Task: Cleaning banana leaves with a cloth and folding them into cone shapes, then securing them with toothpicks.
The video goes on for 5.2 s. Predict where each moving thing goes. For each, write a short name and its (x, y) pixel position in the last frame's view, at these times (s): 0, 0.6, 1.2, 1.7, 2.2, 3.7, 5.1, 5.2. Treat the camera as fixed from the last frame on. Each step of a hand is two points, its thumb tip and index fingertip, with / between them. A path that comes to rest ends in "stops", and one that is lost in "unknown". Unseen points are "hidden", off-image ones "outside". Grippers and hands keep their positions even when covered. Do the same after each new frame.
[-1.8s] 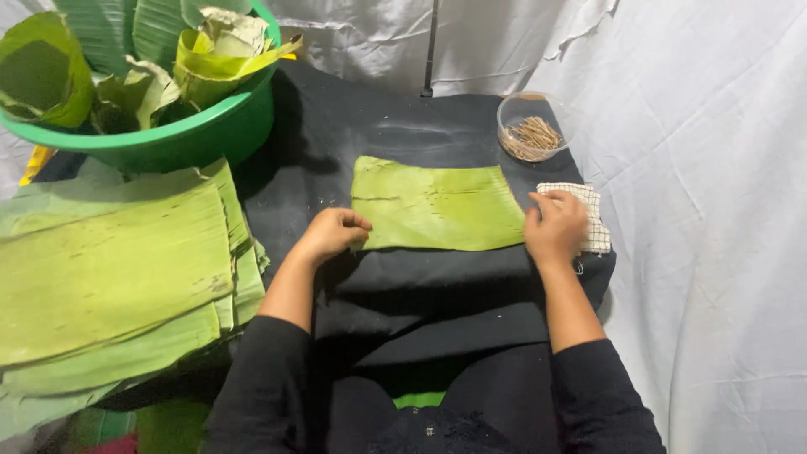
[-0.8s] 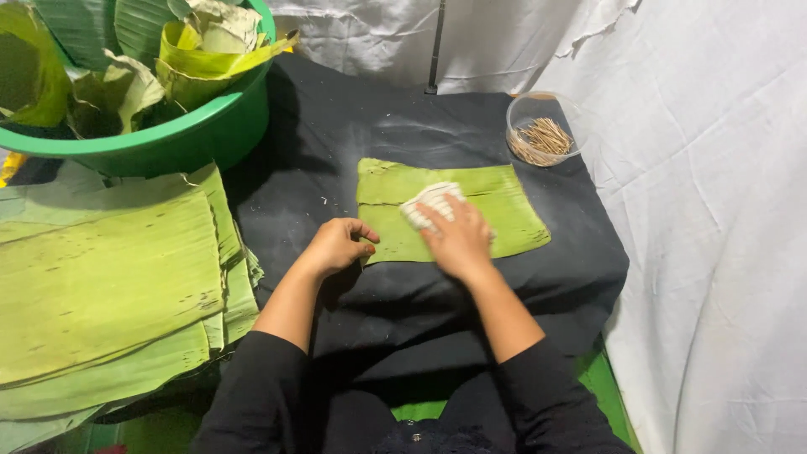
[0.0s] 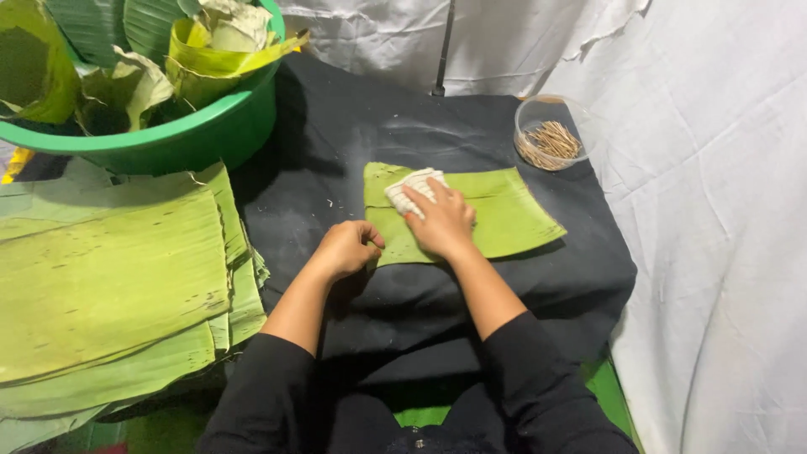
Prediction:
white checkered cloth: (419, 197) (460, 187) (523, 213) (421, 201) (512, 192) (466, 212) (359, 180) (363, 173)
left hand: (378, 257)/(379, 250) (379, 257)/(379, 252) (379, 256)/(380, 252) (379, 258)/(380, 254) (380, 258)/(381, 254) (513, 243)/(500, 215) (391, 195)/(383, 182) (394, 185)/(385, 173)
right hand: (408, 215)/(403, 191) (450, 205)/(443, 184) (510, 226)/(512, 203) (415, 217)/(407, 192) (501, 202)/(501, 181) (547, 218)/(546, 207) (543, 225)/(542, 215) (544, 224)/(542, 215)

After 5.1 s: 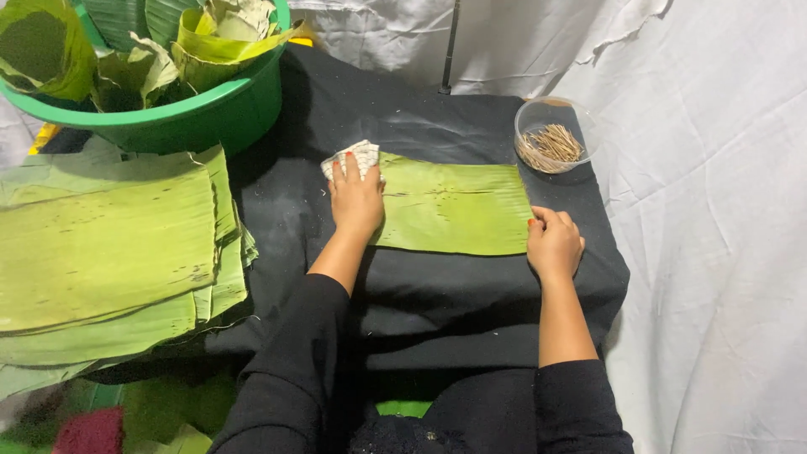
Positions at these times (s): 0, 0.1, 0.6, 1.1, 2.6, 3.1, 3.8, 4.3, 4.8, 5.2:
white checkered cloth: (352, 168) (354, 160) (417, 164) (371, 140) (458, 215) (364, 204) (430, 205) (352, 198) (285, 215) (284, 211)
left hand: (382, 185)/(376, 172) (385, 174)/(378, 163) (449, 187)/(439, 165) (389, 155)/(387, 139) (481, 243)/(475, 215) (384, 220)/(381, 200) (455, 228)/(444, 200) (363, 210)/(360, 193) (348, 227)/(355, 214) (358, 226)/(360, 226)
right hand: (533, 224)/(533, 214) (533, 224)/(533, 214) (532, 224)/(532, 215) (533, 225)/(533, 217) (539, 226)/(536, 217) (540, 224)/(536, 215) (541, 223)/(537, 215) (539, 223)/(536, 215) (538, 225)/(540, 213) (545, 245)/(537, 230)

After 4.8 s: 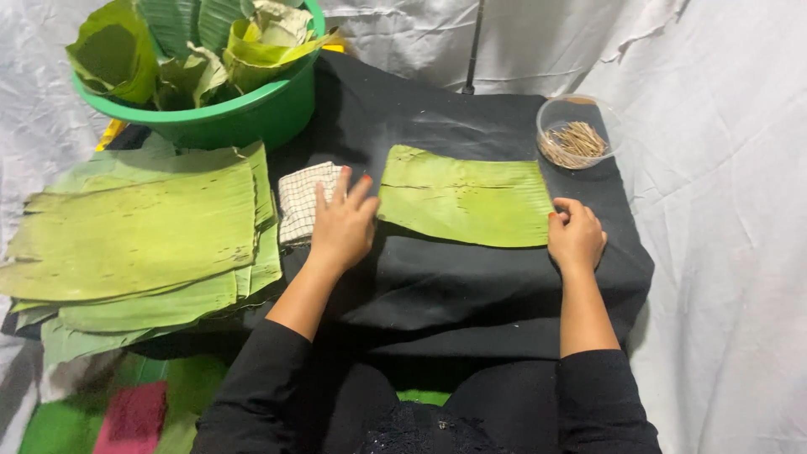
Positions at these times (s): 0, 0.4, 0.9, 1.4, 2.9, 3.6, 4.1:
cut banana leaf piece: (465, 197) (465, 198) (462, 200) (475, 211) (458, 201) stops
white checkered cloth: (310, 202) (309, 199) (309, 199) (309, 199) (302, 199) (332, 166) (477, 208)
left hand: (367, 217)/(375, 205) (377, 217)/(379, 217) (377, 216)/(381, 213) (358, 192)/(362, 191) (363, 213)/(354, 187) (327, 200)/(329, 168) (516, 246)/(508, 216)
right hand: (554, 218)/(556, 206) (560, 236)/(553, 221) (561, 235)/(558, 229) (605, 217)/(603, 209) (531, 207)/(535, 188) (530, 211)/(525, 198) (531, 213)/(525, 199)

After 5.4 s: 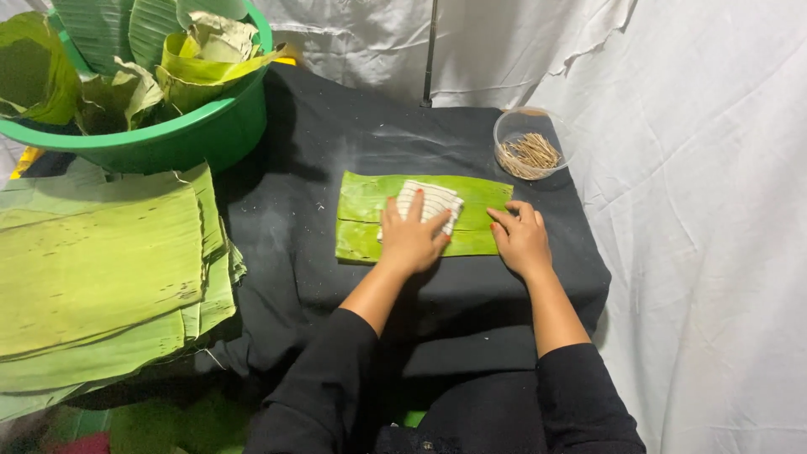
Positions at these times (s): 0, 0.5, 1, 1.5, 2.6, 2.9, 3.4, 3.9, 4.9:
white checkered cloth: (424, 212) (354, 196) (426, 198) (358, 172) (411, 198) (430, 219) (351, 203) (417, 197) (423, 230)
left hand: (449, 235)/(447, 215) (375, 201)/(371, 192) (445, 224)/(448, 203) (371, 188)/(376, 174) (427, 219)/(429, 198) (457, 244)/(450, 218) (369, 224)/(366, 206) (443, 216)/(433, 193) (362, 234)/(363, 211)

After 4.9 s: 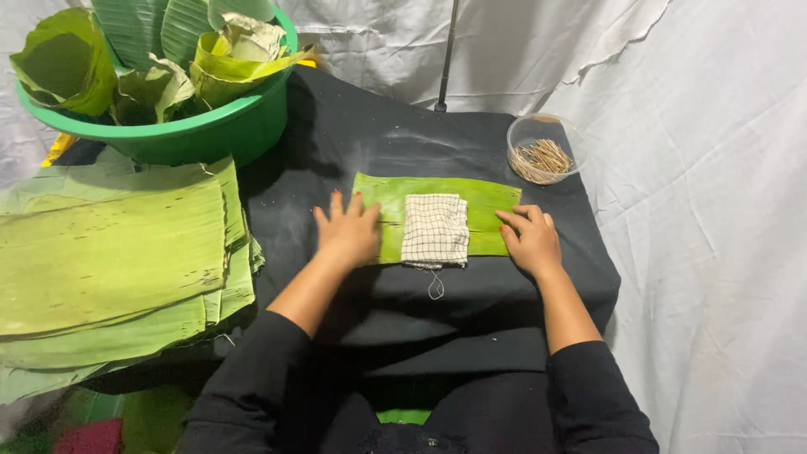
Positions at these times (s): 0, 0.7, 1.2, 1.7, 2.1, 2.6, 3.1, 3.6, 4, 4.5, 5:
white checkered cloth: (435, 230) (478, 225) (458, 198) (485, 203) (448, 198) (487, 197) (401, 225) (498, 227) (550, 237) (563, 242) (563, 242)
left hand: (375, 232)/(376, 210) (368, 238)/(362, 215) (363, 236)/(363, 215) (362, 233)/(360, 212) (363, 233)/(361, 212) (364, 233)/(361, 212) (363, 232)/(361, 212) (363, 233)/(361, 211) (375, 263)/(368, 221) (365, 244)/(371, 240) (362, 255)/(371, 221)
right hand: (503, 227)/(498, 215) (453, 231)/(460, 205) (452, 207)/(445, 184) (467, 204)/(472, 185) (444, 198)/(441, 180) (474, 196)/(475, 180) (381, 232)/(377, 210) (486, 230)/(482, 212) (535, 238)/(536, 218) (505, 250)/(504, 237) (514, 245)/(504, 238)

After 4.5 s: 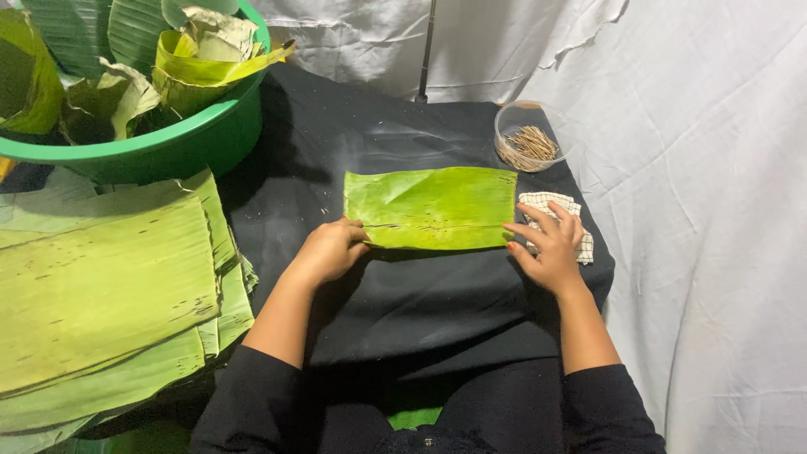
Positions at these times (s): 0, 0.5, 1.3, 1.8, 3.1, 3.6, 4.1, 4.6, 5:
cut banana leaf piece: (430, 209) (434, 211) (427, 214) (425, 205) (442, 216) (438, 224) (430, 232) (434, 233) (436, 233)
left hand: (364, 248)/(370, 243) (362, 260)/(368, 224) (341, 194)/(344, 197) (341, 223)/(322, 190) (400, 212)/(396, 192) (399, 214)/(414, 202) (397, 219)/(413, 204) (393, 232)/(385, 207) (414, 285)/(387, 216)
right hand: (507, 241)/(504, 228) (514, 235)/(504, 229) (513, 183)/(514, 180) (496, 190)/(500, 180) (497, 241)/(495, 230) (492, 250)/(482, 242) (468, 193)/(467, 171) (463, 200)/(462, 187) (466, 200)/(462, 188)

